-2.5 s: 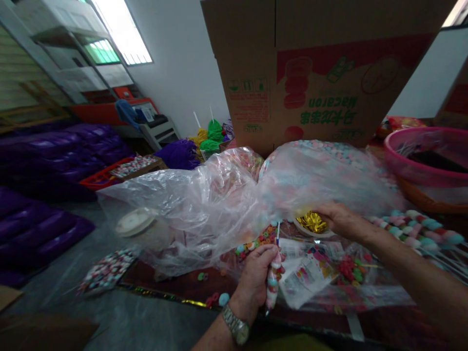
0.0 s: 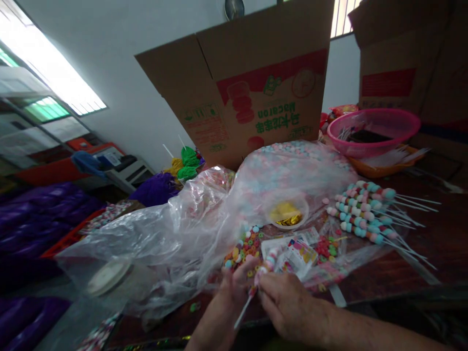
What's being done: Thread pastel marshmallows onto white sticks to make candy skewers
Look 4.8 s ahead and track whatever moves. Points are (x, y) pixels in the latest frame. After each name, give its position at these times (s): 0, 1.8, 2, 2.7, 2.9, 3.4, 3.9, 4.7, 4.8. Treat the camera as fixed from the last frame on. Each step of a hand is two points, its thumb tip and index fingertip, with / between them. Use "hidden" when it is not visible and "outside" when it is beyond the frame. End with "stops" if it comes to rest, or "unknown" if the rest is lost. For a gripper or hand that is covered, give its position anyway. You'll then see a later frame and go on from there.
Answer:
pastel marshmallow skewer: hidden (362, 230) (362, 230) (362, 230) (362, 230) (362, 230) (353, 222) (335, 251) (330, 254)
clear printed candy wrapper: (298, 255) (300, 254) (300, 253) (297, 251) (299, 241) (308, 241) (299, 241) (298, 248) (298, 248)
left hand: (229, 272)/(256, 265) (290, 253)/(287, 251) (291, 253)/(287, 249) (287, 247)/(291, 250) (297, 256)/(300, 254) (306, 263)/(304, 266) (285, 253)/(290, 256) (291, 257)/(294, 263) (293, 257)/(296, 264)

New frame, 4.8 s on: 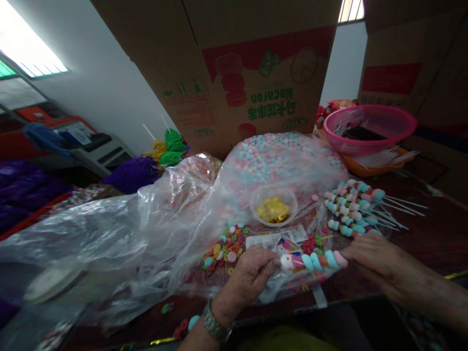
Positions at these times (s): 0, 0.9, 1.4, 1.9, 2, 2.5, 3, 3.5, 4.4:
pastel marshmallow skewer: (317, 261) (309, 269) (308, 257) (299, 266) (293, 274) (292, 267) (295, 273) (303, 275) (314, 279)
clear printed candy wrapper: (284, 255) (290, 256) (292, 254) (280, 259) (275, 260) (264, 264) (264, 264) (264, 264) (278, 265)
left hand: (278, 263)/(280, 269) (302, 318)/(301, 252) (310, 281)/(307, 264) (276, 281)/(277, 260) (275, 273)/(279, 254) (306, 277)/(304, 283) (315, 302)/(302, 251) (305, 286)/(310, 286) (266, 258)/(256, 249)
right hand: (351, 260)/(343, 266) (334, 264)/(332, 271) (327, 243)/(315, 240) (309, 255)/(287, 243) (300, 259)/(277, 240) (293, 260)/(275, 240) (300, 262)/(281, 242) (302, 274)/(278, 246) (344, 266)/(337, 273)

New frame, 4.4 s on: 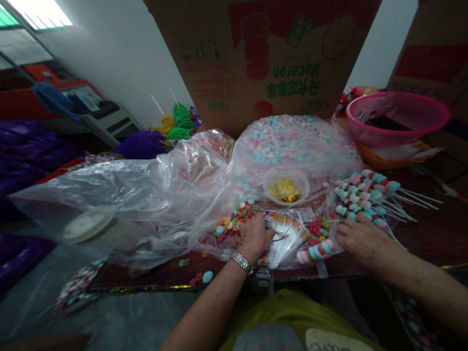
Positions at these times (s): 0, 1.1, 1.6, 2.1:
pastel marshmallow skewer: (318, 252) hidden (303, 245) (308, 245)
clear printed candy wrapper: (285, 237) hidden (270, 235) (282, 227)

